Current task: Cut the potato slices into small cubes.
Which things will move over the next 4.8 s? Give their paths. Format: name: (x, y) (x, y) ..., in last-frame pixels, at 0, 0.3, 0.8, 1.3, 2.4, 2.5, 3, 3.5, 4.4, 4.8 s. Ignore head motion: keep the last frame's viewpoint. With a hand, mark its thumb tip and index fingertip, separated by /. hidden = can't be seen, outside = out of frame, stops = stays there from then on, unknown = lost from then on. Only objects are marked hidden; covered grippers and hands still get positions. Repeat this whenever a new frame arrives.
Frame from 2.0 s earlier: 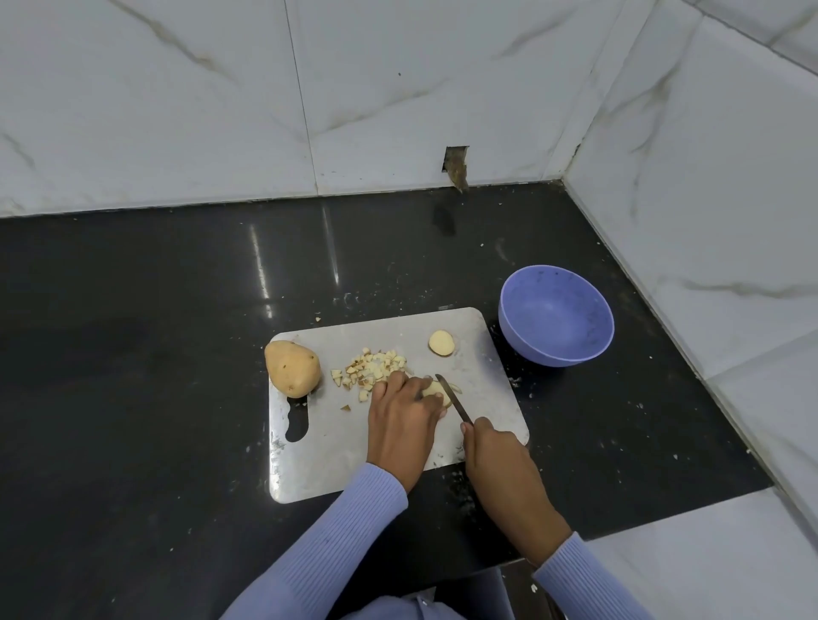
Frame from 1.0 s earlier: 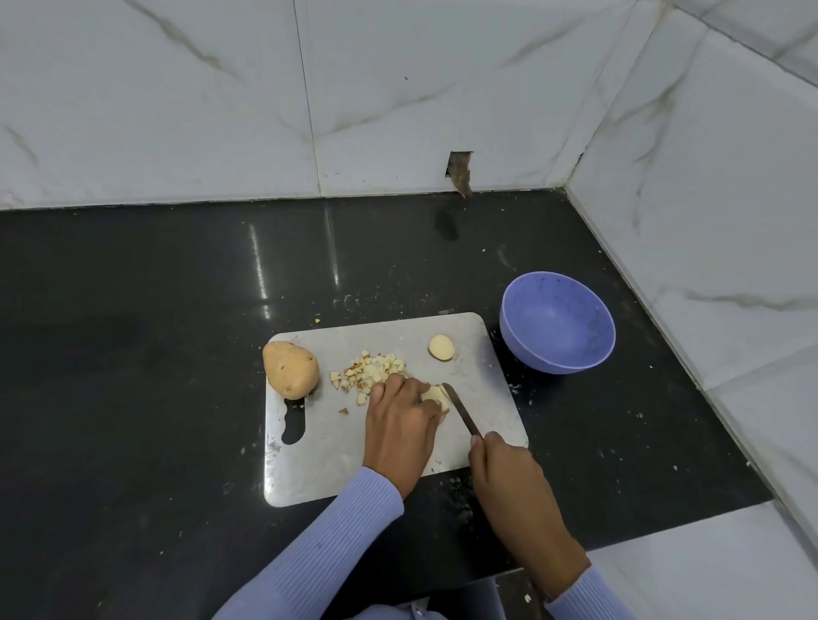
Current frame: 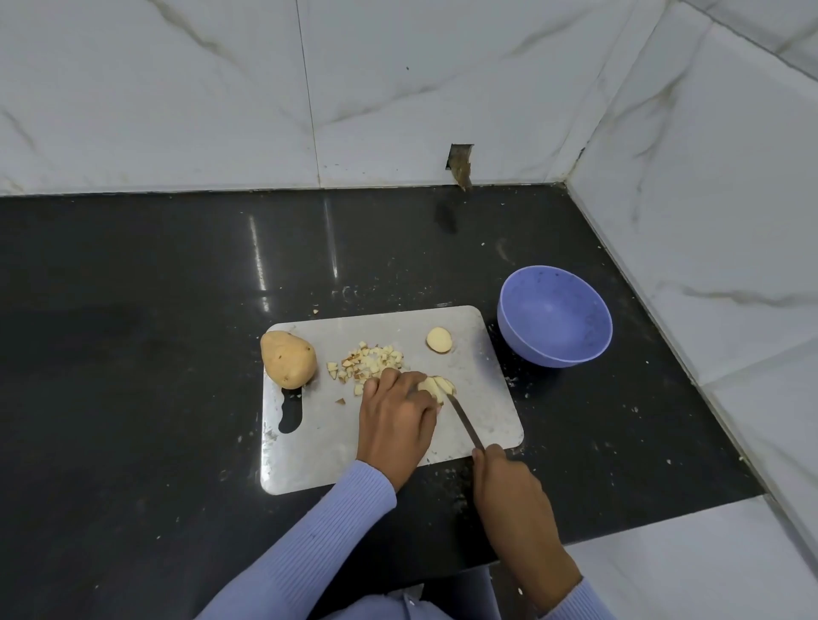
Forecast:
yellow-handled knife: (474, 437) (460, 417) (456, 422) (467, 434) (469, 446) (471, 446) (454, 412) (451, 420) (447, 412) (460, 442)
right hand: (474, 441)/(478, 462) (459, 416)/(464, 439) (454, 421)/(459, 436) (468, 433)/(470, 452) (469, 444)/(470, 459) (472, 446)/(471, 464) (454, 411)/(455, 428) (450, 419)/(454, 430) (447, 410)/(451, 426) (462, 448)/(467, 455)

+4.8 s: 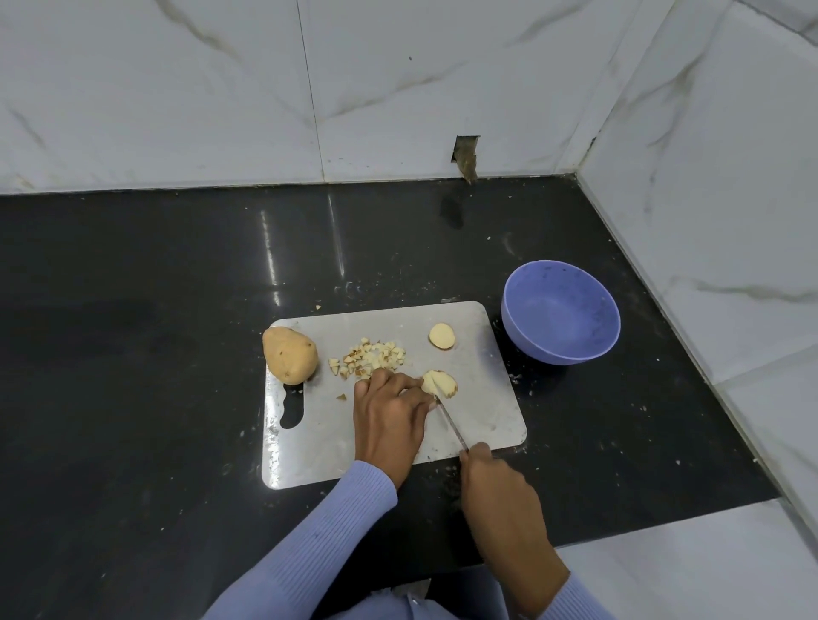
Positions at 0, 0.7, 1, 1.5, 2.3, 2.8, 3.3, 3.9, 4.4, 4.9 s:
yellow-handled knife: (461, 440) (449, 412) (445, 411) (461, 433) (519, 409) (489, 403) (468, 403) (482, 435) (470, 408) (469, 420)
left hand: (427, 406)/(428, 400) (426, 404)/(426, 401) (423, 401)/(425, 398) (422, 399)/(422, 393) (427, 380)/(451, 370) (439, 416)/(431, 394) (443, 397)/(441, 402) (436, 401)/(440, 402) (435, 400)/(436, 403) (432, 408)/(436, 404)
right hand: (463, 445)/(468, 453) (447, 410)/(452, 430) (444, 411)/(449, 423) (465, 442)/(472, 447) (514, 417)/(528, 444) (489, 410)/(500, 431) (468, 406)/(472, 413) (485, 446)/(494, 458) (468, 411)/(475, 429) (470, 425)/(477, 439)

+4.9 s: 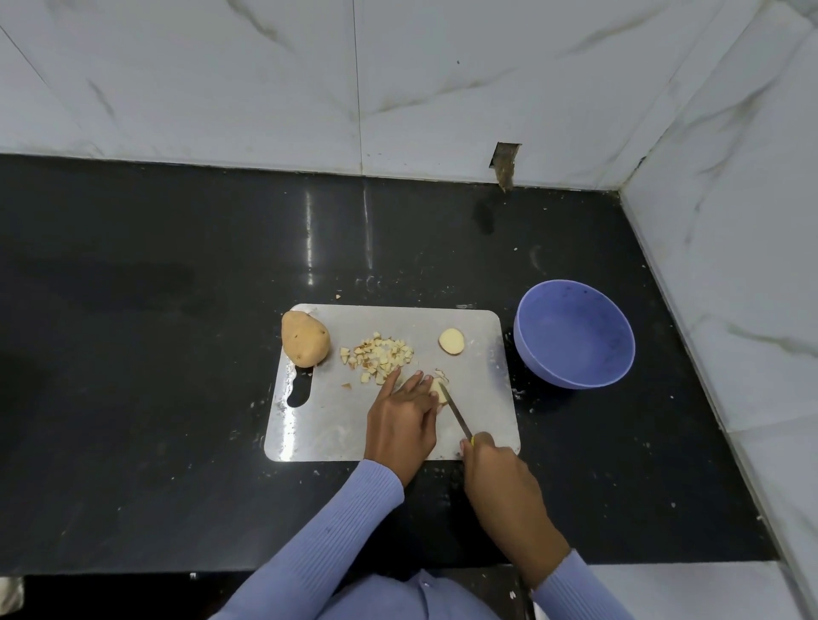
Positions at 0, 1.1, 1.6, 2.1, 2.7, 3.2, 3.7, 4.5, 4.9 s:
yellow-handled knife: (464, 427) (456, 412) (467, 439) (477, 443) (447, 417) (468, 441) (451, 423) (461, 447) (455, 436)
left hand: (431, 409)/(435, 406) (431, 408)/(433, 405) (429, 403)/(431, 404) (430, 402)/(429, 409) (427, 400)/(424, 409) (427, 398)/(424, 408) (420, 398)/(418, 399) (423, 397)/(414, 413) (419, 398)/(414, 410)
right hand: (464, 432)/(470, 446) (452, 414)/(458, 431) (466, 446)/(474, 456) (477, 445)/(483, 466) (445, 419)/(454, 430) (467, 445)/(475, 456) (448, 425)/(455, 438) (461, 454)/(470, 463) (453, 439)/(461, 454)

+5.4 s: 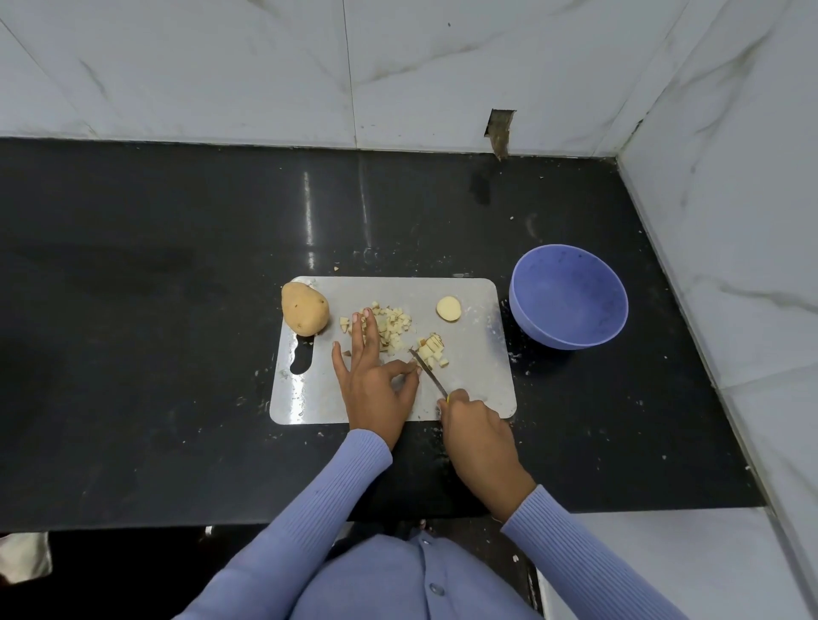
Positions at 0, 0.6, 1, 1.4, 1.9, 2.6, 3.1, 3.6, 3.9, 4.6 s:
yellow-handled knife: (441, 389) (464, 407) (489, 382) (451, 325) (434, 303) (442, 310) (465, 284) (458, 279) (452, 283) (489, 350)
small round potato end slice: (449, 308) (449, 308) (449, 308) (449, 308) (449, 308) (449, 308) (449, 308) (447, 309) (450, 309) (446, 364)
left hand: (413, 365)/(414, 370) (407, 361)/(416, 351) (426, 367)/(430, 355) (394, 345)/(404, 330) (392, 356)/(400, 339) (405, 334)/(410, 330) (393, 330)/(396, 322) (394, 328)/(397, 321) (403, 328)/(407, 320) (449, 367)/(444, 360)
right hand: (439, 393)/(447, 401) (464, 410)/(477, 415) (481, 379)/(497, 365) (422, 364)/(450, 348) (429, 337)/(433, 327) (423, 349)/(441, 330) (440, 324)/(453, 316) (440, 303)/(444, 301) (449, 306)/(456, 296) (466, 361)/(476, 363)

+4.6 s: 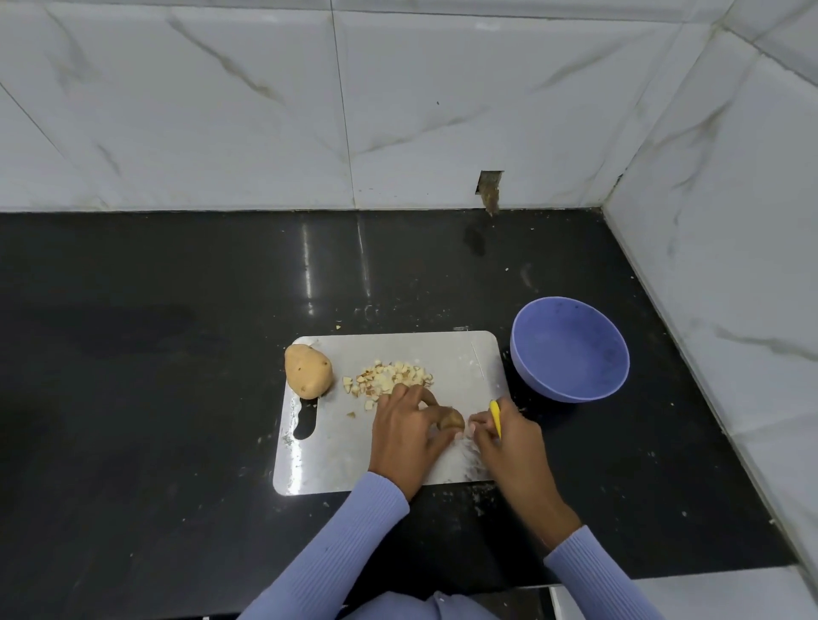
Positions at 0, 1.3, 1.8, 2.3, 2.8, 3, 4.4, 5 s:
yellow-handled knife: (495, 407) (483, 447) (496, 455) (479, 446) (495, 464) (487, 454) (467, 444) (492, 468)
left hand: (455, 427)/(450, 418) (450, 434)/(451, 430) (451, 433)/(451, 425) (446, 434)/(446, 426) (444, 433)/(445, 428) (444, 432)/(443, 429) (439, 437)/(440, 434) (439, 440)/(441, 436)
right hand: (472, 419)/(483, 421) (481, 449)/(488, 458) (496, 459)/(501, 475) (475, 446)/(482, 455) (496, 473)/(505, 484) (487, 458)/(493, 474) (467, 448)/(474, 456) (492, 471)/(506, 495)

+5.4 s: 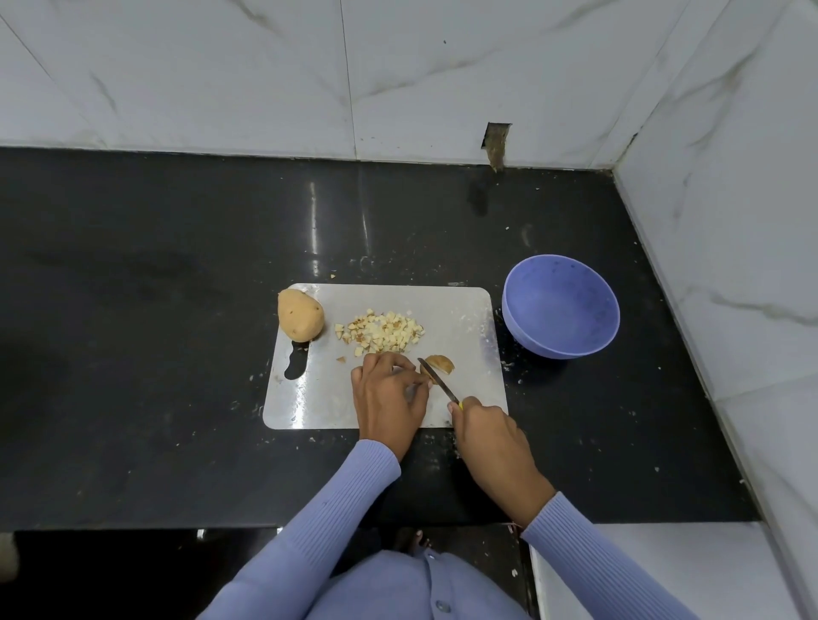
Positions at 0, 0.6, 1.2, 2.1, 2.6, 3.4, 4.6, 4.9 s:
yellow-handled knife: (452, 396) (470, 415) (513, 408) (466, 380) (468, 379) (476, 409) (475, 412) (474, 392)
left hand: (422, 387)/(422, 383) (425, 383)/(425, 381) (429, 372)/(447, 354) (446, 369)/(443, 357) (443, 365)/(442, 359) (444, 363)/(443, 360) (437, 372)/(440, 371) (438, 374)/(438, 368)
right hand: (450, 397)/(459, 412) (470, 423)/(480, 433) (510, 413)/(518, 447) (466, 382)/(470, 414) (464, 382)/(469, 404) (473, 414)/(478, 433) (475, 416)/(481, 433) (475, 394)/(479, 419)

